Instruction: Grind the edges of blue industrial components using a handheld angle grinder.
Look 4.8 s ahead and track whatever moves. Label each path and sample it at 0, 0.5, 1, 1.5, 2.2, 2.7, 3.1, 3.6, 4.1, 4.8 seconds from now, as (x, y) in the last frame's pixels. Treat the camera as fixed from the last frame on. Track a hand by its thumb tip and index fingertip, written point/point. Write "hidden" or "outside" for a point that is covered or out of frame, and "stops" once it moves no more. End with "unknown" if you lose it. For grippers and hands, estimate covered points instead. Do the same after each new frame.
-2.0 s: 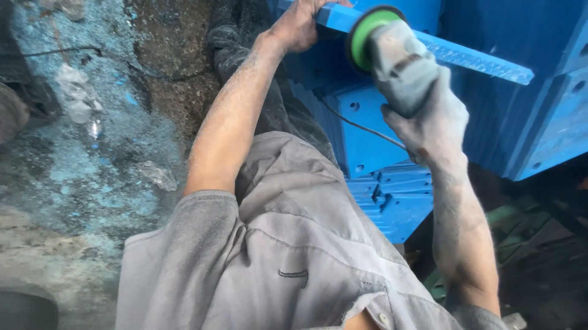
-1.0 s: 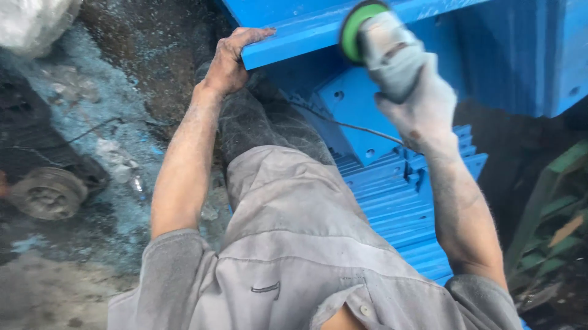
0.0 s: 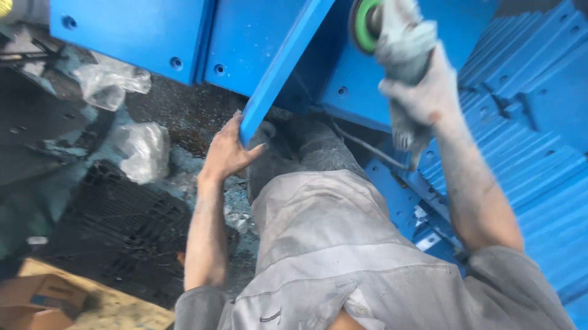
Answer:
angle grinder with green disc: (402, 57) (332, 69) outside (371, 4) outside (353, 33) (335, 59) outside (408, 97) (437, 168)
blue plate with corner holes: (292, 50) (300, 28) (303, 23) (301, 21) (306, 31) (299, 30) (304, 26) (306, 27) (319, 15) (345, 25)
left hand: (263, 146)/(244, 111) (259, 129)/(247, 97) (257, 128)/(247, 98) (256, 129)/(246, 96) (262, 135)/(250, 101) (262, 132)/(251, 100) (255, 126)/(247, 97) (259, 128)/(253, 98) (274, 102)/(264, 76) outside
right hand: (384, 83)/(417, 44) (329, 102)/(353, 59) (373, 11)/outside (358, 44)/outside (375, 15)/outside (348, 67)/(378, 26) (333, 93)/(360, 55) (381, 12)/outside (388, 126)/(416, 94) (422, 178)/(436, 162)

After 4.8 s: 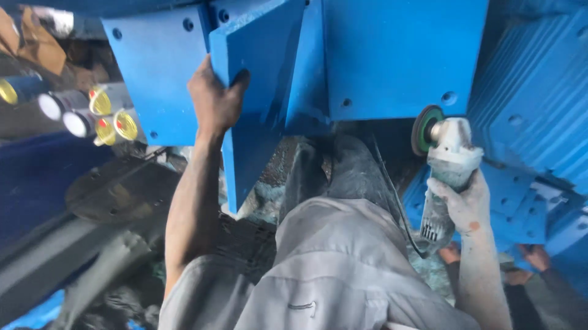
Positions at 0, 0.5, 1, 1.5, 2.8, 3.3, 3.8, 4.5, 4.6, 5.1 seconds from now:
angle grinder with green disc: (450, 167) (397, 159) (236, 205) (224, 175) (218, 166) (227, 136) (285, 109) (242, 48) (239, 45) (353, 79)
blue plate with corner holes: (262, 92) (238, 124) (220, 155) (222, 152) (218, 137) (225, 137) (229, 110) (236, 108) (237, 108) (218, 88)
left hand: (245, 77)/(233, 63) (229, 181)/(220, 173) (230, 177)/(213, 168) (229, 170)/(218, 167) (229, 179)/(214, 168) (232, 181)/(221, 167) (237, 183)/(226, 170) (241, 182)/(230, 170) (240, 182)/(230, 170) (238, 159)/(204, 129)
right hand: (431, 185)/(451, 159) (382, 186)/(403, 145) (248, 231)/(239, 195) (241, 198)/(224, 174) (238, 187)/(222, 149) (246, 167)/(237, 130) (230, 106)/(254, 87) (255, 90)/(263, 47) (255, 89)/(263, 45) (333, 108)/(359, 57)

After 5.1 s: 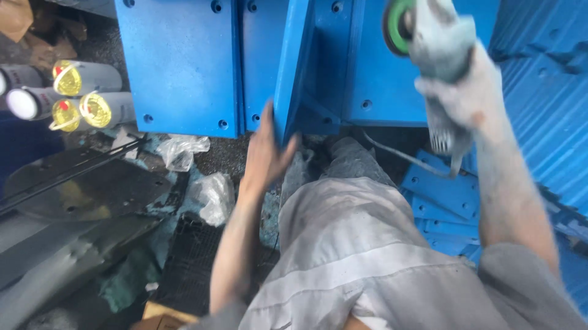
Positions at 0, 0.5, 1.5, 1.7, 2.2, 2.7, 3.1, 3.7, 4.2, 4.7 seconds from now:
angle grinder with green disc: (443, 60) (471, 147) (380, 158) (318, 176) (298, 167) (302, 153) (325, 59) (382, 100) (340, 112) (345, 8)
blue plate with corner holes: (294, 55) (288, 94) (279, 146) (279, 154) (271, 149) (275, 139) (285, 109) (277, 89) (294, 82) (303, 72)
right hand: (418, 86)/(449, 42) (454, 159)/(476, 133) (375, 185)/(382, 149) (325, 201)/(326, 166) (317, 187)/(302, 158) (322, 169)/(311, 137) (337, 82)/(344, 58) (373, 127)/(389, 86) (351, 138)/(354, 99) (345, 45)/outside

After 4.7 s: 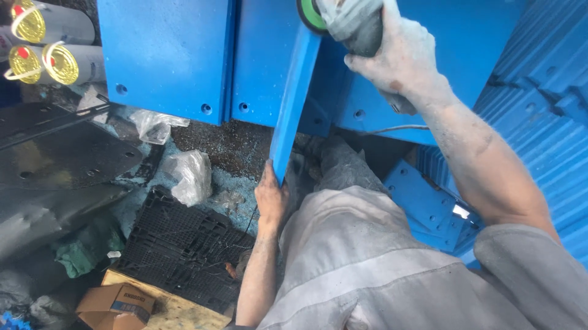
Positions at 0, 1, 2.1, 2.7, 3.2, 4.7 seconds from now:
angle grinder with green disc: (355, 22) (362, 28) (439, 157) (441, 155) (448, 183) (446, 238)
blue plate with corner holes: (299, 73) (297, 72) (277, 78) (298, 86) (308, 98) (348, 85)
left hand: (280, 182)/(266, 160) (279, 179)/(269, 160) (247, 178)/(237, 156) (271, 186)/(261, 163) (267, 181)/(262, 160) (354, 139)/(350, 130)
right hand: (348, 63)/(376, 16) (358, 70)/(387, 24) (427, 171)/(439, 147) (428, 169)/(429, 156) (432, 196)/(437, 182) (437, 245)/(437, 231)

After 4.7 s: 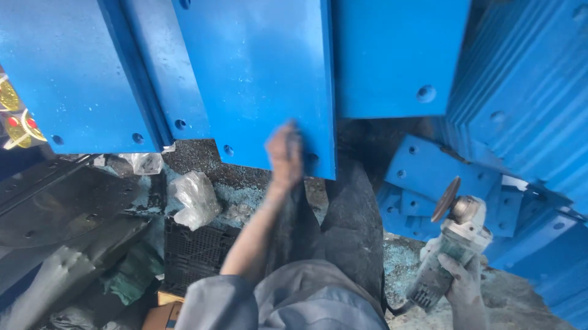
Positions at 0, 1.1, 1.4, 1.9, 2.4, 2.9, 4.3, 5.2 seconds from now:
angle grinder with green disc: (456, 246) (439, 228) (425, 247) (427, 245) (454, 248) (464, 226) (372, 218) (378, 202)
blue plate with corner holes: (265, 64) (265, 43) (266, 52) (282, 42) (351, 33) (364, 47) (326, 53) (326, 53)
blue plate with corner holes: (73, 73) (73, 73) (73, 73) (73, 73) (73, 73) (73, 73) (103, 124) (184, 117)
left hand: (296, 132)/(289, 121) (234, 60)/(183, 59) (210, 62)/(197, 75) (236, 85)/(211, 76) (278, 56)/(255, 61) (295, 40)/(266, 43) (177, 139)/(139, 134) (218, 167)/(221, 164)
right hand: (442, 257)/(444, 234) (415, 248)/(420, 233) (411, 258)/(415, 244) (426, 235)/(438, 218) (444, 252)/(446, 236) (455, 235)/(455, 215) (363, 235)/(368, 211) (366, 222)/(371, 197)

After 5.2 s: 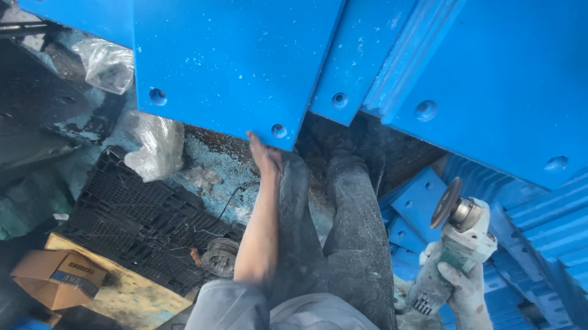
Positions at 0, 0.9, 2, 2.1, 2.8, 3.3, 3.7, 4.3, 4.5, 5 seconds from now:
angle grinder with green disc: (459, 249) outside (220, 294) (222, 282) (244, 307) (339, 146) (352, 133) (322, 96) (446, 8) outside
blue plate with corner holes: (234, 50) (310, 136) (131, 204) (127, 205) (160, 191) (231, 124) (228, 124) (230, 110) (242, 83) hidden
left hand: (257, 132)/(249, 128) (257, 167)/(278, 161) (246, 134)/(258, 120) (242, 137)/(264, 119) (238, 136)/(255, 126) (240, 142)/(251, 136) (227, 154)/(235, 153) (213, 150)/(218, 151) (195, 161)/(213, 164) (246, 135)/(221, 52)
right hand: (442, 267)/(442, 239) outside/(509, 312) outside/(232, 294) outside/(239, 282) outside/(282, 306) (311, 227)/(386, 159) (338, 215)/(419, 125) (332, 208)/(390, 101) (392, 140)/outside (533, 325)/outside

